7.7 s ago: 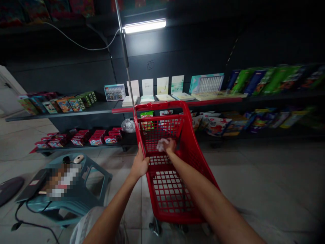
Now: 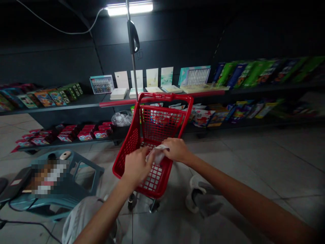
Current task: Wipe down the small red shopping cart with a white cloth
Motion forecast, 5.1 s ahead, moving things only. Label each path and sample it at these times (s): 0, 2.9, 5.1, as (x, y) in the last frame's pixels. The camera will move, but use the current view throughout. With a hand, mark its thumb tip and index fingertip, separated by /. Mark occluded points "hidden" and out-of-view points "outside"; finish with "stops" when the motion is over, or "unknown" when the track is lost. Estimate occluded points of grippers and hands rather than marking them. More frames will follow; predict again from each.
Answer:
small red shopping cart: (153, 142) (154, 130) (152, 130)
white cloth: (159, 152) (165, 146) (133, 173)
left hand: (153, 152)/(151, 152) (144, 150)/(136, 161) (138, 150)/(134, 159)
right hand: (163, 149)/(163, 148) (162, 148)/(163, 143) (126, 179)/(128, 172)

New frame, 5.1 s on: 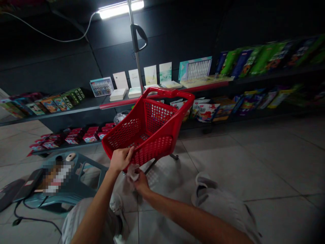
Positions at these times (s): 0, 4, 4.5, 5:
small red shopping cart: (148, 129) (139, 133) (136, 134) (134, 132)
white cloth: (133, 172) hidden (178, 127) (154, 156)
left hand: (134, 149)/(131, 158) (130, 153)/(132, 151) (134, 151)/(134, 148) (122, 144)/(131, 148)

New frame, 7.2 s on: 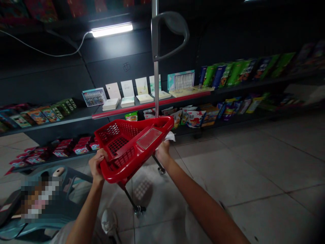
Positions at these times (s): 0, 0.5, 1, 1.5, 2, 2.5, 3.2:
small red shopping cart: (131, 147) (134, 149) (129, 151) (123, 150) (112, 147) (112, 150) (104, 152)
white cloth: hidden (177, 136) (173, 132) (168, 128) (167, 127) (146, 90) (122, 155)
left hand: (102, 156)/(106, 162) (99, 156)/(102, 161) (93, 152)/(96, 155) (70, 150)/(77, 144) (120, 151)/(119, 148) (97, 154)/(100, 153) (70, 156)/(81, 151)

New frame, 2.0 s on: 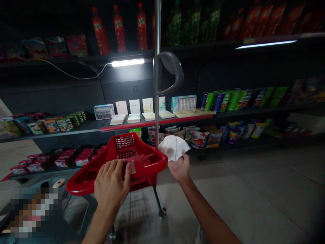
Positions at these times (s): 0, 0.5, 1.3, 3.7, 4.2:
small red shopping cart: (123, 163) (122, 165) (114, 166) (131, 162) (132, 161)
white cloth: (173, 147) (158, 116) (131, 171) (152, 168) (170, 162)
left hand: (130, 167)/(129, 164) (109, 168)/(111, 167) (83, 167)/(93, 163) unknown
right hand: (180, 151)/(173, 146) (175, 109)/(156, 108) (132, 170)/(127, 167) (158, 164)/(153, 162) (177, 161)/(172, 154)

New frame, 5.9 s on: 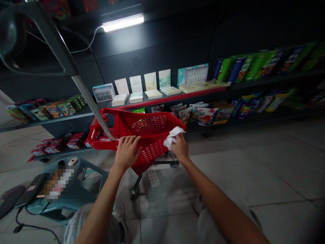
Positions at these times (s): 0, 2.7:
white cloth: (173, 138) (143, 170)
right hand: (174, 141)/(173, 136) (138, 171)/(140, 169)

